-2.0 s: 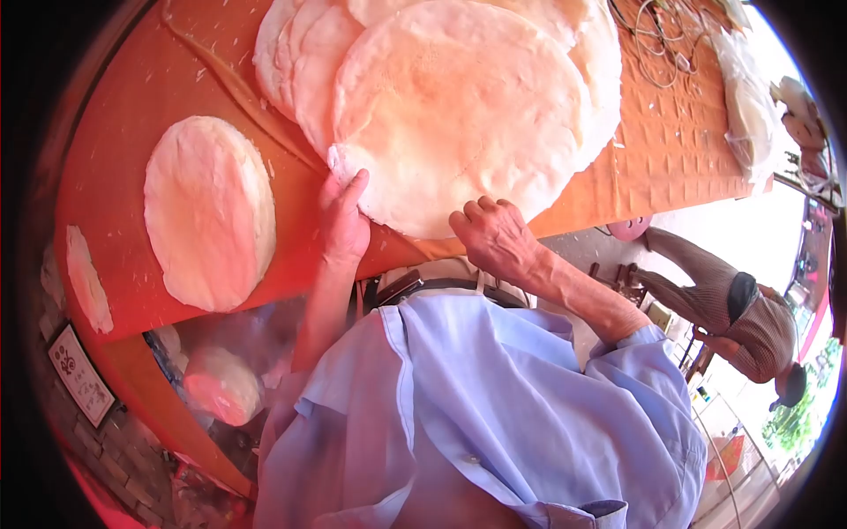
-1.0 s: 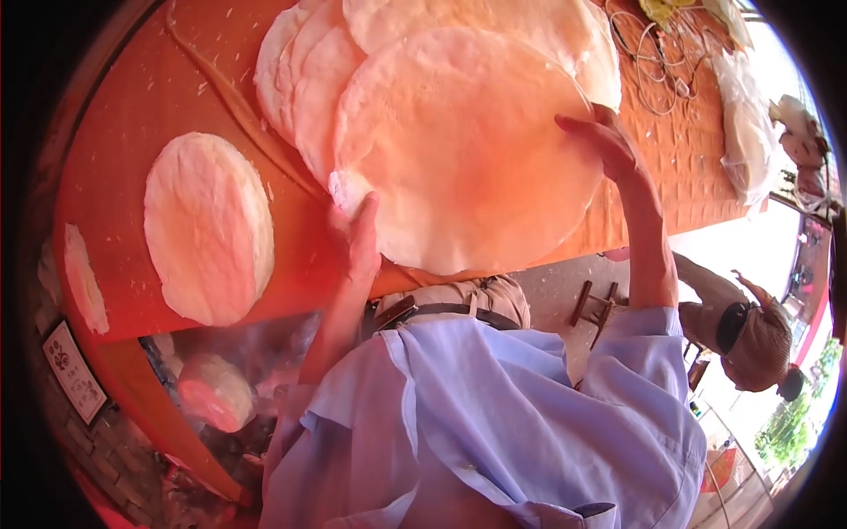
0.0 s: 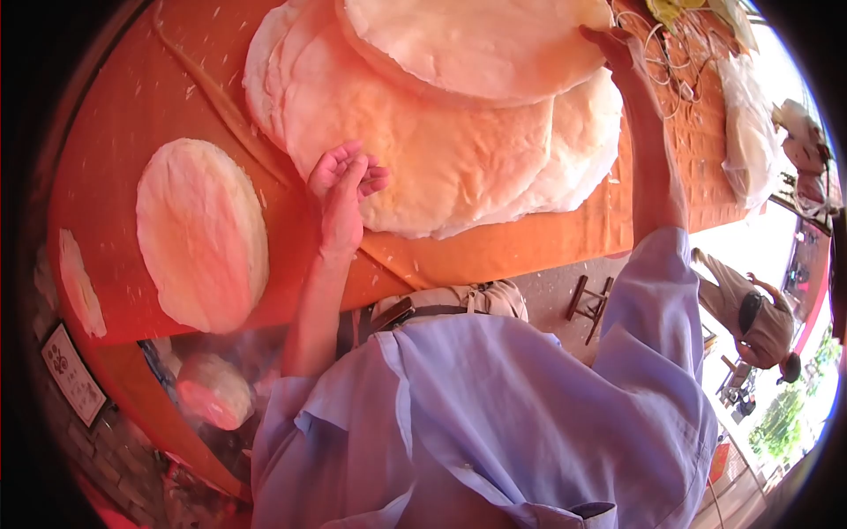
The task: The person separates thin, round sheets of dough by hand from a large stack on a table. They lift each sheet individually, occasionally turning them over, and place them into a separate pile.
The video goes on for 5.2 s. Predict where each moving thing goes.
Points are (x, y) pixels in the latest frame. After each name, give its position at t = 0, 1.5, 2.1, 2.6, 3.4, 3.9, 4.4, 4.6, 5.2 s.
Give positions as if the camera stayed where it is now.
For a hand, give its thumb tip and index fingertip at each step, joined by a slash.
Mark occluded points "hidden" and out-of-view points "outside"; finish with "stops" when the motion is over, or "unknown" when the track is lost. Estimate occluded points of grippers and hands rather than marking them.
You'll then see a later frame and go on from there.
bunch of thin round dough sheets: (476, 29) (400, 138) (391, 161) (461, 142) (510, 97) (525, 104) (514, 117) (489, 133) (482, 134)
left hand: (361, 156)/(360, 146) (329, 206)/(331, 178) (323, 240)/(302, 201) (297, 146)/(305, 109) (437, 135)/(429, 131) (433, 114)/(438, 113) (390, 85)/(381, 66) (386, 150)/(377, 131) (386, 173)/(373, 166)
right hand: (584, 30)/(588, 34) (458, 204)/(457, 194) (520, 185)/(496, 177) (680, 54)/(655, 16) (619, 105)/(617, 106) (672, 74)/(665, 53) (642, 116)/(631, 103) (594, 144)/(585, 136) (596, 132)/(592, 132)

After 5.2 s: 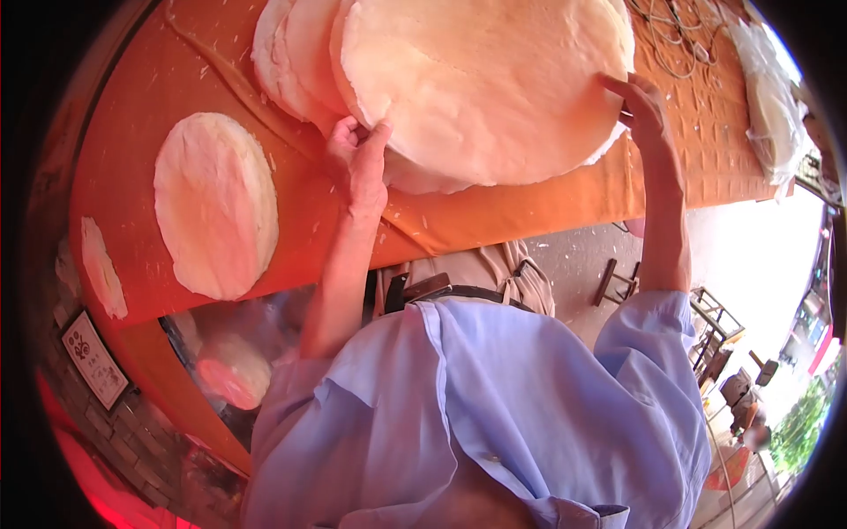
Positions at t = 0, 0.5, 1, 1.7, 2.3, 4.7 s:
bunch of thin round dough sheets: (483, 79) (479, 75) (426, 103) (402, 96) (370, 96) (479, 72)
left hand: (387, 121)/(375, 117) (401, 107)/(396, 87) (326, 157)/(326, 126) (296, 158)/(302, 145) (243, 127)/(238, 109) (400, 94)/(384, 76)
right hand: (605, 76)/(602, 79) (601, 74)/(596, 78) (572, 93)/(578, 96) (482, 23)/(520, 32) outside (608, 39)/(600, 32)

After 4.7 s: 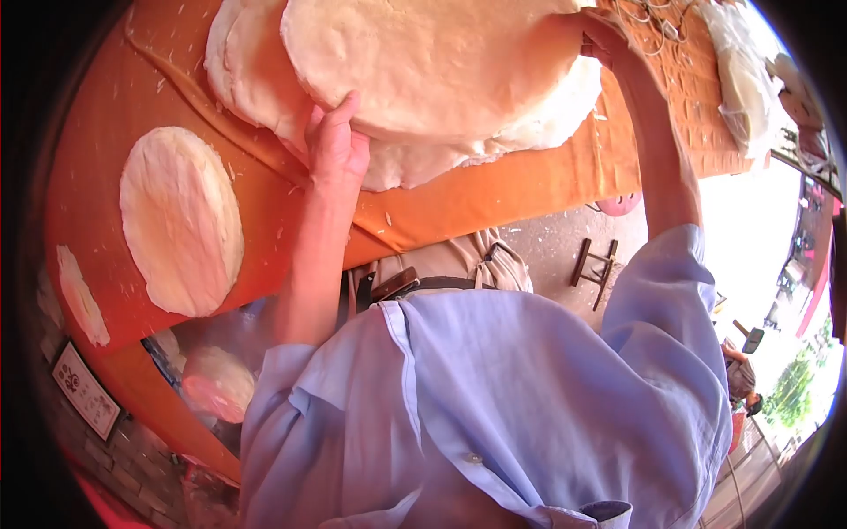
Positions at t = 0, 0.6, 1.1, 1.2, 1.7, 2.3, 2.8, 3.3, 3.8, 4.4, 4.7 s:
bunch of thin round dough sheets: (434, 60) (438, 56) (442, 57) (443, 56) (426, 60) (449, 66) (454, 67) (470, 63) (433, 94) (438, 106) (482, 91)
left hand: (352, 89)/(336, 72) (365, 83)/(347, 70) (354, 88)/(350, 78) (348, 94)/(350, 88) (302, 78)/(312, 63) (399, 103)/(378, 83) (394, 132)/(394, 130) (330, 132)/(365, 114) (349, 157)/(338, 131) (367, 194)/(345, 170) (421, 230)/(406, 192)
right hand: (569, 18)/(561, 12) (581, 24)/(568, 25) (564, 1)/outside outside outside (576, 32)/(573, 29) (591, 17)/(571, 24) outside (575, 112)/(568, 97) (573, 123)/(568, 102) (568, 132)/(565, 111)

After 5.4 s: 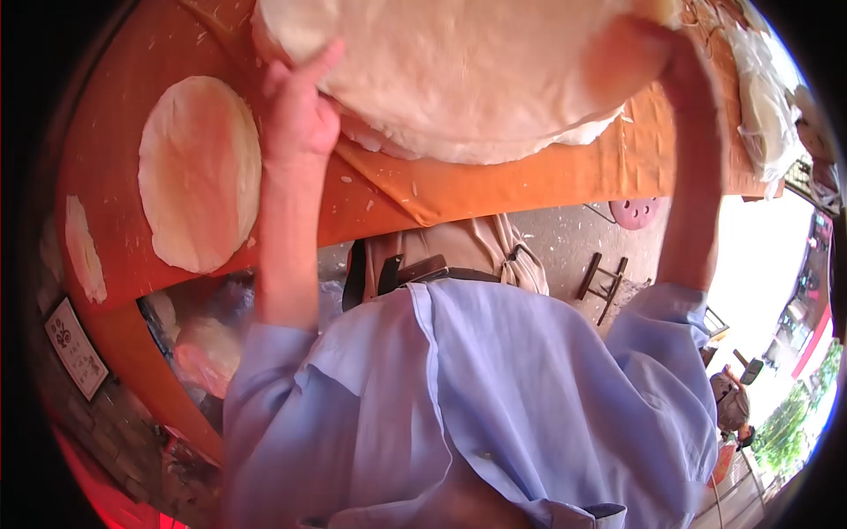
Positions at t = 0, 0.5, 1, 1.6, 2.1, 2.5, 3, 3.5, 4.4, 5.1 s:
bunch of thin round dough sheets: (463, 63) (467, 72) (470, 70) (458, 81) (418, 100) (425, 86) (181, 188) (204, 193) stops
left hand: (342, 46)/(330, 25) (368, 101)/(361, 98) (362, 123)/(365, 123) (368, 139)/(351, 114) (326, 149)/(316, 131) (310, 141)/(301, 131) (122, 260)/(120, 249) (159, 262)/(161, 251) (165, 286)/(168, 258) (154, 270)/(160, 249)
right hand: (647, 29)/(634, 22) (588, 69)/(587, 71) (590, 49)/(578, 46) (588, 101)/(567, 91) (543, 64)/(535, 62) (553, 46)/(559, 23) (179, 76)/(179, 67) (196, 128)/(213, 83) (161, 138)/(169, 94) (208, 240)/(188, 233)

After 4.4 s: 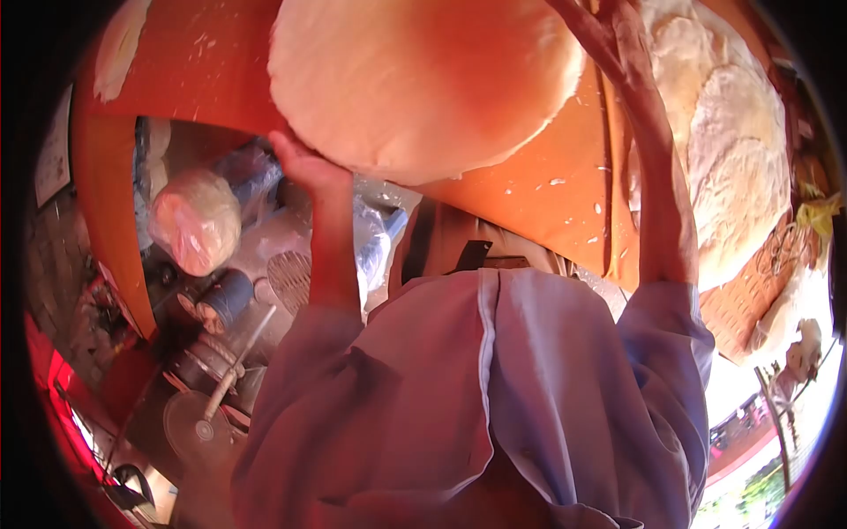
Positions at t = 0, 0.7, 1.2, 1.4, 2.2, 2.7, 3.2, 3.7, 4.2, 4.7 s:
bunch of thin round dough sheets: (423, 73) (425, 70) (426, 49) (418, 40) (431, 56) (430, 46) (442, 33) (449, 40) stops
bunch of browned round dough sheets: (735, 172) (735, 172) (735, 172) (735, 172) (735, 172) (735, 172) (735, 172) (735, 172) (744, 205) (724, 152)
left hand: (268, 136)/(291, 98) (274, 104)/(293, 78) (317, 94)/(303, 80) (315, 96)/(301, 81) (314, 98)/(303, 84) (308, 95)/(279, 76) (390, 80)/(369, 33) (373, 78)/(360, 35) (680, 182)/(674, 160) (702, 180)/(697, 172)
right hand: outside (427, 138)/(405, 105) (417, 150)/(399, 115) (432, 27)/outside outside (454, 46)/outside (517, 59)/(523, 21) (688, 233)/(718, 212) (735, 255)/(743, 247) (727, 231)/(727, 225)

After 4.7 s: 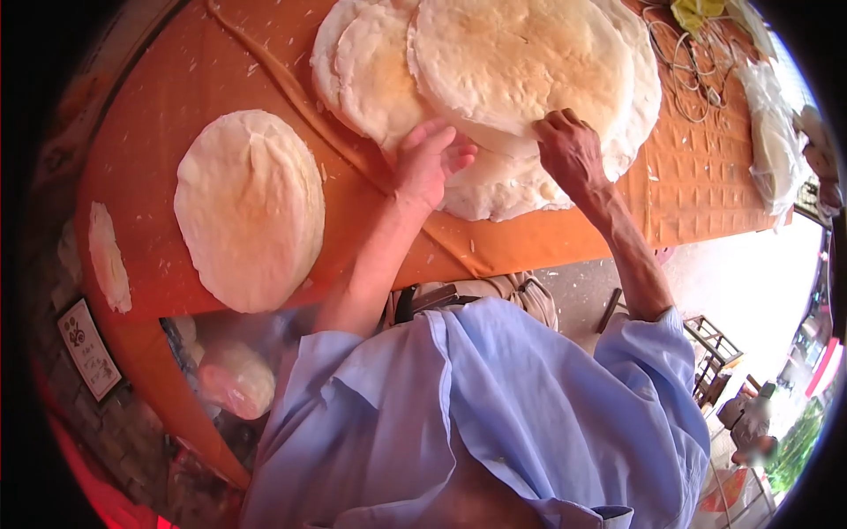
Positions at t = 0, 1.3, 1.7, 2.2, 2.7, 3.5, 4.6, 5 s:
bunch of browned round dough sheets: (521, 60) (553, 26) (476, 87) (456, 85) (539, 3) (491, 81) (519, 43) (469, 122)
left hand: (450, 129)/(451, 125) (425, 173)/(426, 170) (406, 172)/(411, 168) (409, 157)/(428, 149) (408, 179)/(413, 170) (445, 162)/(454, 157) (379, 171)/(381, 160) (418, 171)/(410, 153)
right hand: (548, 132)/(542, 127) (605, 69)/(565, 46) (504, 146)/(491, 135) (468, 161)/(457, 135) (565, 47)/(518, 20) (519, 148)/(505, 131) (551, 99)/(527, 84) (462, 221)/(472, 188)

